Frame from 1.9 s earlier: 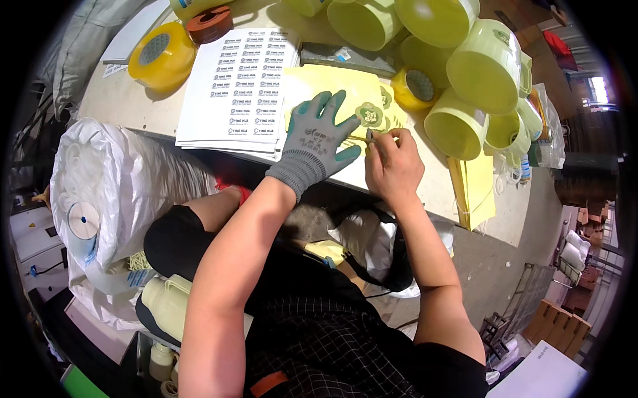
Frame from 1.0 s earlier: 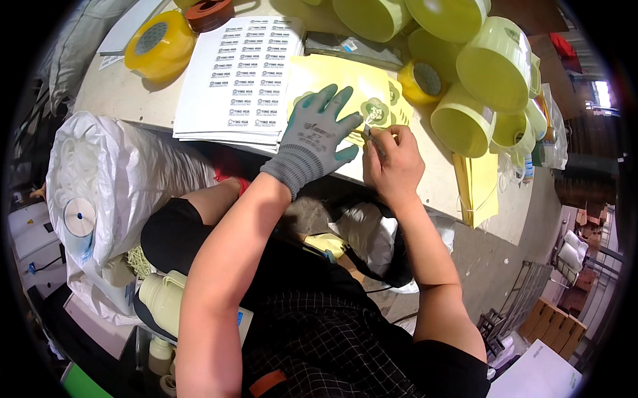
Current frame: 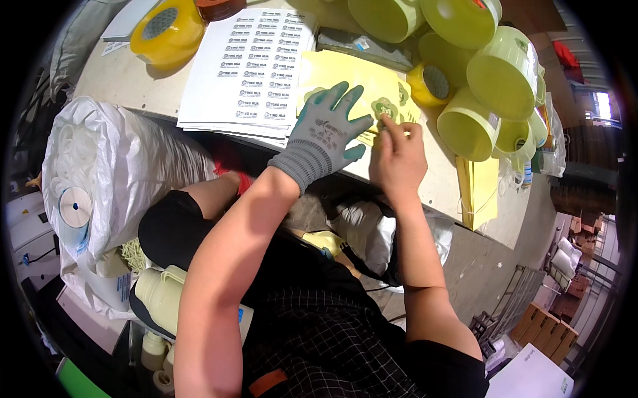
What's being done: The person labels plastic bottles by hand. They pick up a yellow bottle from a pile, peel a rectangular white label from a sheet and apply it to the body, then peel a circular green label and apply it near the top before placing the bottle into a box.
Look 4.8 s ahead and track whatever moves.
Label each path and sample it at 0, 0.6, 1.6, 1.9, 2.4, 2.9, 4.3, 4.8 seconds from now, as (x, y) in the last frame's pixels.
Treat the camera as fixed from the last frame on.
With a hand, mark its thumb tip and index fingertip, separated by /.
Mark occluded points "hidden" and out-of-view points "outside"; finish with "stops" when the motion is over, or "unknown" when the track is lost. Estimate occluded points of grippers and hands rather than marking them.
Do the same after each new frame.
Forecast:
pale yellow thermos bottle: (169, 298) (186, 315) (193, 312) stops
small knife with taped handle: (381, 125) (251, 206) (211, 331) (212, 333) (209, 326) (218, 327) (197, 314) (202, 310)
green flower-shaped sticker: (385, 109) (234, 180) (197, 315) (197, 317) (196, 311) (195, 304) (201, 322) (207, 313)
left hand: (358, 146)/(367, 117) (285, 330)/(265, 324) (260, 334)/(202, 342) (261, 336)/(203, 340) (226, 338)/(200, 332) (206, 340)/(197, 337) (236, 339)/(199, 345) (255, 337)/(217, 334)
right hand: (389, 132)/(393, 115) (259, 219)/(245, 193) (227, 329)/(196, 331) (224, 334)/(200, 330) (213, 332)/(200, 318) (216, 328)/(199, 309) (195, 323)/(197, 318) (199, 316)/(199, 309)

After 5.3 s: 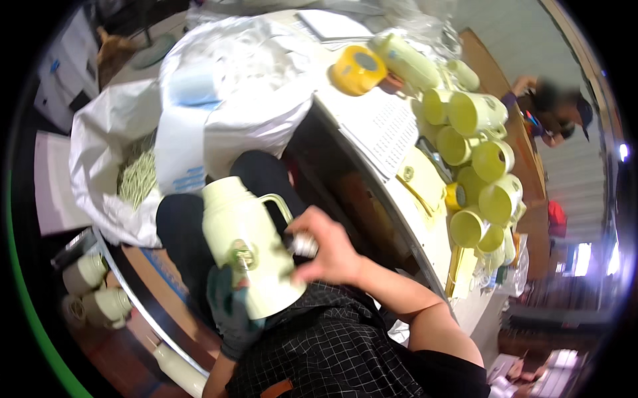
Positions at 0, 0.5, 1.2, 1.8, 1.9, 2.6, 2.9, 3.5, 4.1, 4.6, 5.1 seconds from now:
pale yellow thermos bottle: (251, 247) (370, 60) hidden hidden hidden hidden hidden hidden (439, 50) stops
pale yellow thermos bottle: (179, 370) (179, 370) (179, 370) (179, 370) (179, 370) (179, 370) (179, 370) (86, 296) (224, 252) (187, 255) (226, 257)
small knife with taped handle: (302, 245) (464, 86) (418, 174) (413, 216) (371, 232) (406, 207) (411, 205) (421, 201) (431, 197) stops
yellow sticker backing sheet: (422, 181) (422, 181) (418, 174) (398, 192) (358, 228) hidden hidden hidden hidden hidden hidden
pale yellow plastic sprue stick: (150, 335) (150, 335) (150, 335) (150, 335) (150, 335) (150, 335) (142, 338) (109, 350) (233, 297) (184, 268) hidden
left hand: (267, 295)/(246, 276) (278, 264)/(267, 237) (262, 259)/(261, 236) (273, 266)/(278, 244) (276, 265)/(279, 243) (222, 273)/(203, 259) (162, 325)/(147, 328) (133, 324)/(116, 324) (249, 276)/(230, 266) (221, 264)/(174, 256) (255, 271)/(197, 248)
right hand: (285, 270)/(290, 229) (430, 86)/(437, 72) (405, 179)/(417, 165) (393, 213)/(393, 208) (359, 232)/(356, 232) (408, 201)/(410, 199) (415, 170)/(433, 161) (220, 260)/(199, 220) (232, 271)/(215, 234) (198, 269)/(177, 231) (254, 138)/(257, 128)

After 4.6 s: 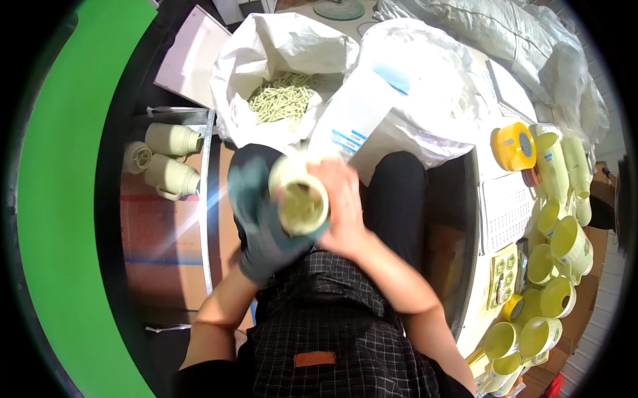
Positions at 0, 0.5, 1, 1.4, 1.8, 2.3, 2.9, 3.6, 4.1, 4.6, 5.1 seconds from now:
pale yellow thermos bottle: (299, 194) (331, 221) (354, 232) (348, 212) (351, 214) (350, 211) (351, 225) (351, 225) (355, 241) (358, 229) (365, 235)
translucent white plastic ring: hidden hidden (456, 98) (351, 208) (353, 218) (351, 210) (351, 232) (351, 232) hidden hidden hidden
roll strip of blue barcode labels: (354, 114) (354, 114) (354, 114) (354, 114) (354, 114) (354, 114) (354, 114) (368, 101) (356, 110) stops
small blue barcode label: hidden hidden hidden hidden hidden hidden hidden (355, 142) (339, 175) (321, 210) (314, 197)
left hand: (322, 223)/(293, 187) (346, 248)/(320, 196) (367, 269)/(360, 219) (358, 247)/(350, 218) (356, 249)/(344, 222) (342, 211)/(341, 199) (345, 165)/(333, 115) (346, 142)/(348, 129) (380, 264)/(389, 255) (305, 216)/(304, 206) (301, 233)/(286, 200)
right hand: (299, 212)/(311, 170) (417, 142)/(424, 136) (457, 110)/(456, 107) (360, 241)/(365, 219) (358, 261)/(361, 241) (336, 254)/(353, 237) (376, 223)/(388, 202) (357, 144)/(353, 141) (403, 271)/(392, 256) (368, 291)/(405, 246) (421, 282)/(441, 215)

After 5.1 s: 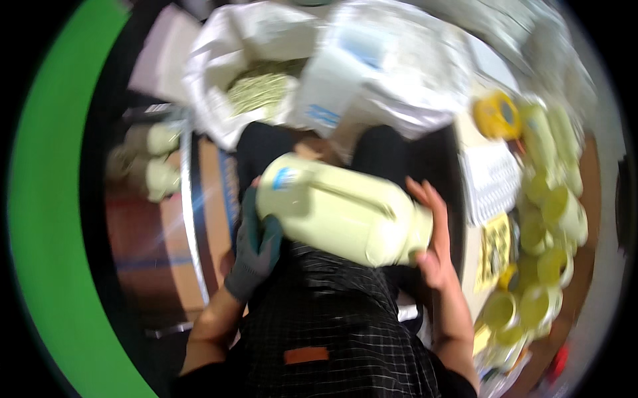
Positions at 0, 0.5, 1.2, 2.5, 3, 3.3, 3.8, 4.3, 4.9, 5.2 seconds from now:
pale yellow thermos bottle: (341, 211) (319, 208) (317, 207) (333, 204) (333, 208) (333, 208) (333, 207) (331, 205) (383, 207) (383, 207)
small knife with taped handle: (496, 257) (496, 257) (493, 188) (387, 194) (381, 191) (369, 189) (369, 192) (358, 207) (492, 254) (488, 260)
small blue barcode label: (284, 178) hidden hidden hidden hidden hidden hidden hidden (346, 244) (346, 244)
small rectangular logo label: hidden hidden (492, 180) (361, 197) (355, 195) (343, 197) (345, 199) (319, 197) hidden hidden
left hand: (278, 216)/(260, 186) (330, 244)/(341, 220) (445, 209)/(468, 190) (344, 252)/(352, 233) (334, 245)/(338, 244) (334, 245)/(337, 245) (332, 247)/(335, 234) (323, 153)/(322, 131) (411, 172)/(422, 149) (458, 256)/(476, 242)
right hand: (403, 253)/(418, 182) (401, 179)/(407, 167) (490, 182)/(493, 187) (370, 195)/(382, 197) (364, 195)/(385, 191) (353, 196)/(371, 193) (357, 198)/(379, 193) (344, 205)/(361, 203) (494, 249)/(493, 255) (497, 251)/(496, 248)

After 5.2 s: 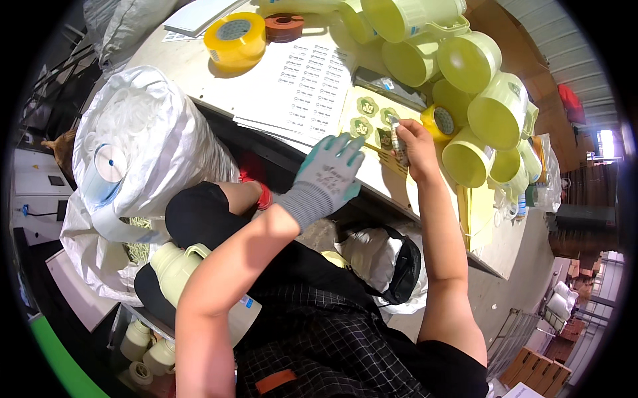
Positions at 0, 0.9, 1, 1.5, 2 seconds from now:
small knife with taped handle: (398, 142) (378, 132) (376, 126) (377, 129) (419, 112)
green flower-shaped sticker: (368, 106) (368, 106) (368, 106) (368, 106) (407, 73)
left hand: (356, 184)/(359, 152) (367, 178)/(370, 144) unknown
right hand: (395, 125)/(393, 123) (377, 133)/(379, 127) (378, 130)/(379, 124) (380, 134)/(379, 125) (417, 98)/(410, 85)

